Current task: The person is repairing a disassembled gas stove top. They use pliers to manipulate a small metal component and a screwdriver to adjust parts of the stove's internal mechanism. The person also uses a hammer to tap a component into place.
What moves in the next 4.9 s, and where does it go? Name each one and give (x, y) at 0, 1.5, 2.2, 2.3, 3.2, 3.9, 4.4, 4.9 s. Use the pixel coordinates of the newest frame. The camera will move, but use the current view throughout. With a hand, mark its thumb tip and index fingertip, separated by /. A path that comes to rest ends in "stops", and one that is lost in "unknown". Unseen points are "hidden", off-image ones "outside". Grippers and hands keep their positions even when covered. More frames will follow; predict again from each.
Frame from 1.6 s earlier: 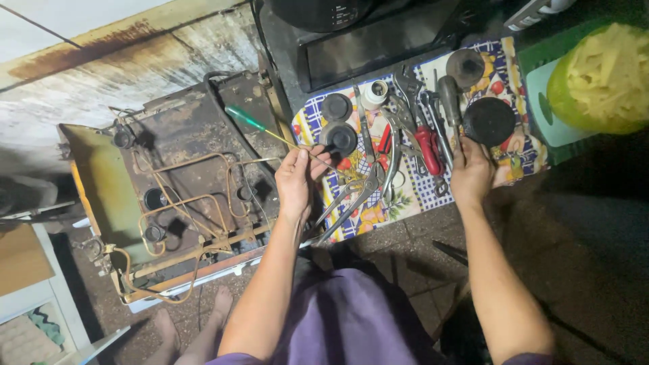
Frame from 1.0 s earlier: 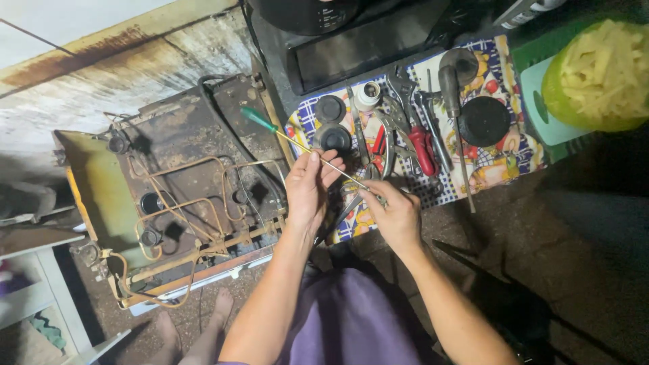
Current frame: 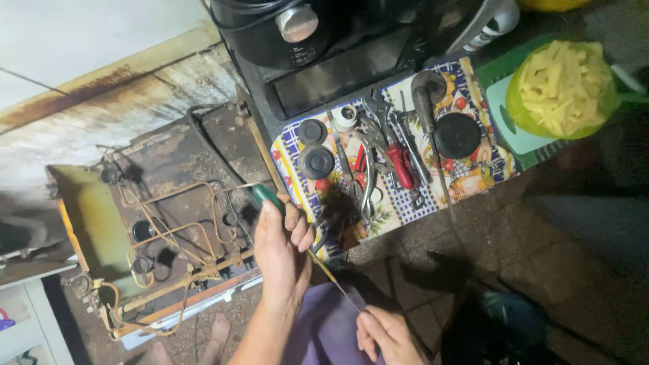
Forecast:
green-handled screwdriver: (309, 253) (390, 202) (298, 265) (299, 274) (290, 321) (291, 292) (275, 278) (270, 289)
red-handled pliers: (398, 156) (398, 156) (398, 156) (397, 154) (383, 262) (368, 248) (368, 245) (364, 262)
small metal component: hidden hidden hidden hidden hidden (352, 227) (352, 223) (348, 239)
left hand: (260, 201)/(282, 202) (324, 187)/(328, 176) (307, 271)/(293, 282) (306, 273)/(293, 285) (314, 285)/(335, 304) (304, 293)/(316, 312) (284, 289)/(264, 296) (268, 299)/(248, 307)
right hand: (366, 307)/(369, 334) (437, 276)/(427, 300) (397, 179)/(408, 162) (392, 172)/(408, 160) (363, 280)/(348, 250) (353, 263)/(347, 225) (354, 259)/(351, 244) (353, 271)/(348, 258)

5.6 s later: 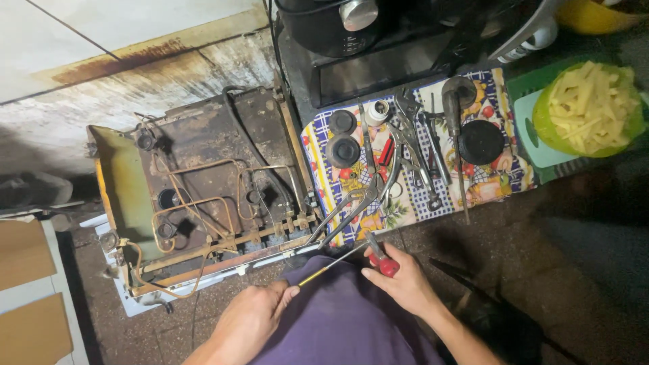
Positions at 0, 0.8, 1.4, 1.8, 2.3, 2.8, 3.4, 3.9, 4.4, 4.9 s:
green-handled screwdriver: (302, 283) (290, 313) (350, 188) (384, 157) stops
red-handled pliers: (382, 261) (368, 281) (410, 274) (423, 265) (409, 257) (394, 257) (404, 277) (399, 292) (389, 309) (387, 316)
small metal component: (368, 241) (353, 263) (409, 232) (423, 224) (405, 214) (385, 221) (373, 238) (365, 252) (362, 265) (361, 272)
left hand: (297, 291)/(280, 309) (280, 320)/(255, 351) (328, 213)/(333, 196) (364, 195)/(370, 167) (402, 234)/(404, 213) (376, 229)/(379, 225) (366, 242)/(369, 233) (360, 256)/(366, 248) (352, 262)/(360, 262) (352, 266)/(360, 268)
right hand: (364, 271)/(367, 259) (362, 290)/(359, 284) (392, 280)/(387, 273) (408, 275)/(398, 266) (390, 266)/(391, 273) (374, 266)/(380, 266) (389, 288)/(383, 268) (389, 311)/(379, 290) (390, 328)/(368, 310) (382, 328)/(369, 320)

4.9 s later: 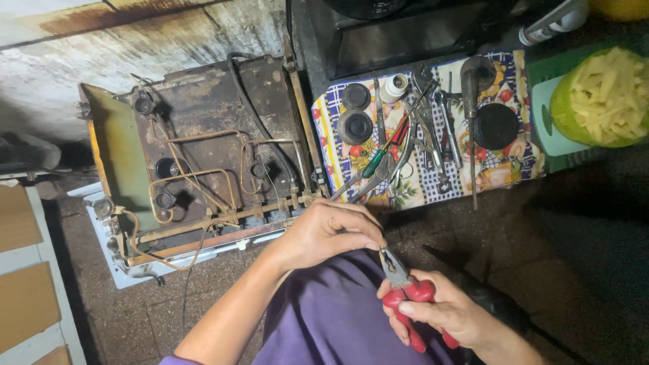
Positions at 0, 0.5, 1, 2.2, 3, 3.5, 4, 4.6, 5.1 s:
red-handled pliers: (408, 295) (403, 303) (397, 303) (395, 302) (401, 277) (427, 278) (427, 285) (419, 314) (413, 327)
small metal component: (382, 249) (382, 257) (378, 256) (371, 270) (368, 261) (357, 263) (379, 254) (381, 276) (386, 282)
left hand: (376, 242)/(383, 245) (377, 255)/(386, 251) (374, 252)/(381, 251) (373, 280)/(356, 267) (363, 246)/(342, 276) (352, 251)/(353, 282) (378, 256)/(387, 254) (380, 280)/(380, 271) (381, 288)/(379, 276)
right hand: (401, 306)/(383, 299) (390, 318)/(376, 305) (386, 316)/(371, 304) (377, 322)/(373, 313) (402, 272)/(398, 257) (413, 286)/(410, 265) (413, 302)/(409, 272) (410, 336)/(397, 299) (403, 348)/(391, 329)

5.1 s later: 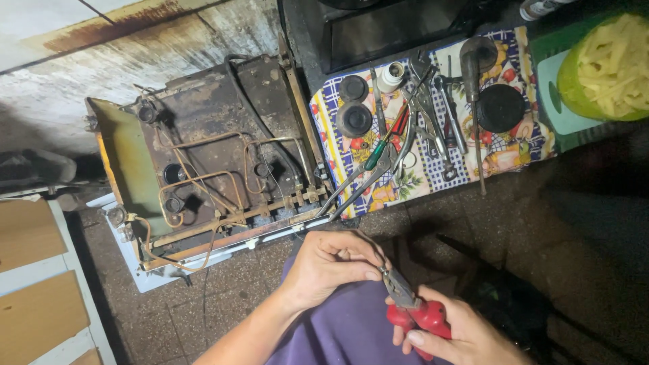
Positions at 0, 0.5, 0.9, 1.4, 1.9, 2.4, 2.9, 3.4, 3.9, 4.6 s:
red-handled pliers: (416, 314) (413, 316) (416, 307) (426, 243) (394, 235) (421, 253) (405, 262) (347, 306) (305, 323) (313, 309)
small metal component: (384, 271) (382, 270) (381, 262) (369, 244) (352, 234) (363, 231) (358, 238) (289, 267) (247, 292) (246, 280)
left hand: (379, 277)/(377, 265) (379, 272)/(378, 265) (379, 271)/(389, 258) (371, 246)/(373, 241) (353, 232)/(353, 233) (364, 232)/(366, 228) (355, 246)/(354, 236) (285, 272)/(292, 269) (241, 290)/(252, 286) (240, 288)/(249, 274)
right hand: (406, 336)/(394, 317) (406, 337)/(384, 313) (403, 324)/(392, 310) (419, 250)/(413, 234) (393, 248)/(381, 232) (418, 254)/(411, 254) (399, 276)/(393, 270) (338, 330)/(337, 287) (293, 347)/(297, 312) (302, 334)/(305, 295)

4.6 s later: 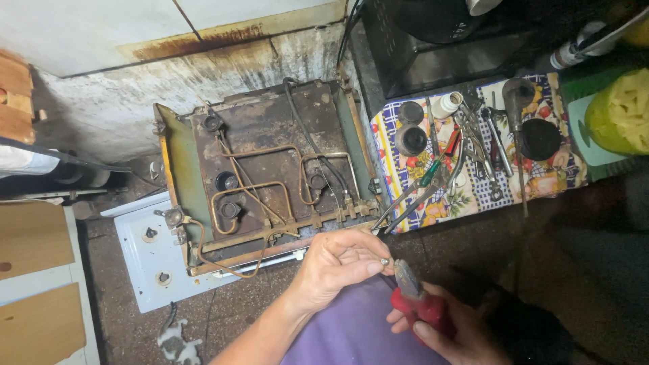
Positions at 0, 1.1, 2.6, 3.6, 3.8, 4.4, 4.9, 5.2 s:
red-handled pliers: (417, 303) (414, 306) (409, 315) (409, 321) stops
small metal component: (384, 262) (388, 269) (375, 273) stops
left hand: (381, 268)/(385, 257) (386, 277)/(389, 264) (371, 270)/(373, 268) stops
right hand: (415, 325)/(400, 293) (410, 328)/(399, 287) (423, 335)/(394, 314) (421, 341)/(391, 315) (419, 337)/(391, 322) (418, 339)/(389, 330) (417, 336)/(392, 335) (407, 332)/(399, 335)

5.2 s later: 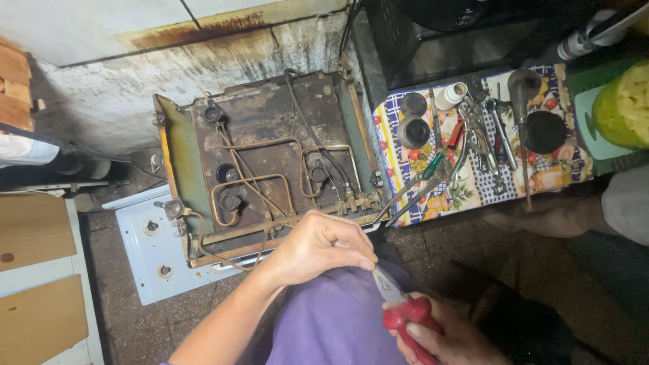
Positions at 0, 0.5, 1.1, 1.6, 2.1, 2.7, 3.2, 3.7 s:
red-handled pliers: (406, 313) (408, 306) (405, 308) (405, 311) (404, 312) (413, 311) (408, 304) (408, 299)
small metal component: (374, 268) (375, 255) (374, 260) (373, 262) (373, 263) (376, 247) stops
left hand: (373, 261)/(372, 261) (370, 259)/(372, 250) (369, 260)/(372, 253) (369, 260)/(370, 256) (367, 258)/(366, 256) (372, 250)/(372, 243) (370, 247)/(373, 241) (371, 245)/(375, 238)
right hand: (408, 324)/(401, 327) (421, 327)/(395, 304) (419, 326)/(394, 311) (421, 322)/(391, 311) (417, 322)/(389, 310) (424, 328)/(407, 300) (415, 318)/(390, 313) (416, 314)/(391, 308)

